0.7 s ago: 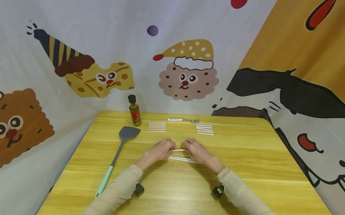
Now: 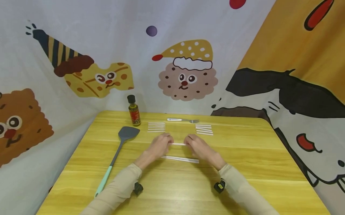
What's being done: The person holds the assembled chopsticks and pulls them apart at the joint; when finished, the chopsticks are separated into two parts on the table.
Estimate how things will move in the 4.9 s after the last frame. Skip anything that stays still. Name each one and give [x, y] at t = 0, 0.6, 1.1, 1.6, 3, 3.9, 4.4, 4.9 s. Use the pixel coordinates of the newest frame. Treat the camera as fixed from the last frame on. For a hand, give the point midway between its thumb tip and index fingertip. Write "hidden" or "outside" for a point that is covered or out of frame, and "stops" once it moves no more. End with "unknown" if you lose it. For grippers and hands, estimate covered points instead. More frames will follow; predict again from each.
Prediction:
white chopstick tip half: [174, 144] [173, 141] [173, 140] [116, 123] [159, 135] stops
white chopstick handle half: [183, 145] [182, 141] [183, 139] [236, 133] [202, 135] [201, 135] [205, 136] [205, 136]
left hand: [173, 144] [169, 141] [170, 139] [116, 126] [156, 135] [156, 134] [157, 133] [167, 147]
right hand: [187, 145] [186, 142] [186, 139] [236, 135] [204, 136] [205, 136] [202, 142] [186, 156]

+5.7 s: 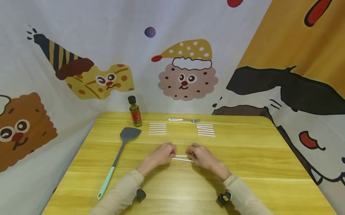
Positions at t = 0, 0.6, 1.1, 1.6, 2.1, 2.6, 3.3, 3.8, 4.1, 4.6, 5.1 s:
white chopstick tip half: [177, 156] [177, 151] [177, 149] [136, 133] [152, 136] [157, 137] stops
white chopstick handle half: [185, 156] [186, 151] [187, 149] [236, 142] [217, 140] [206, 138] [202, 137] [202, 137] [202, 137] [204, 137] [207, 138]
left hand: [175, 157] [176, 153] [175, 150] [135, 136] [149, 137] [154, 137] [156, 137] [156, 137] [156, 137] [157, 136] [166, 143]
right hand: [188, 156] [189, 151] [192, 149] [239, 145] [221, 140] [210, 139] [206, 137] [205, 137] [205, 138] [199, 146] [188, 160]

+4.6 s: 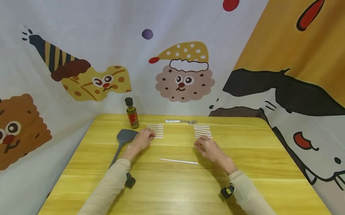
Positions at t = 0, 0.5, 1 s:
left hand: [155, 138] [164, 144] unknown
right hand: [196, 147] [185, 162] unknown

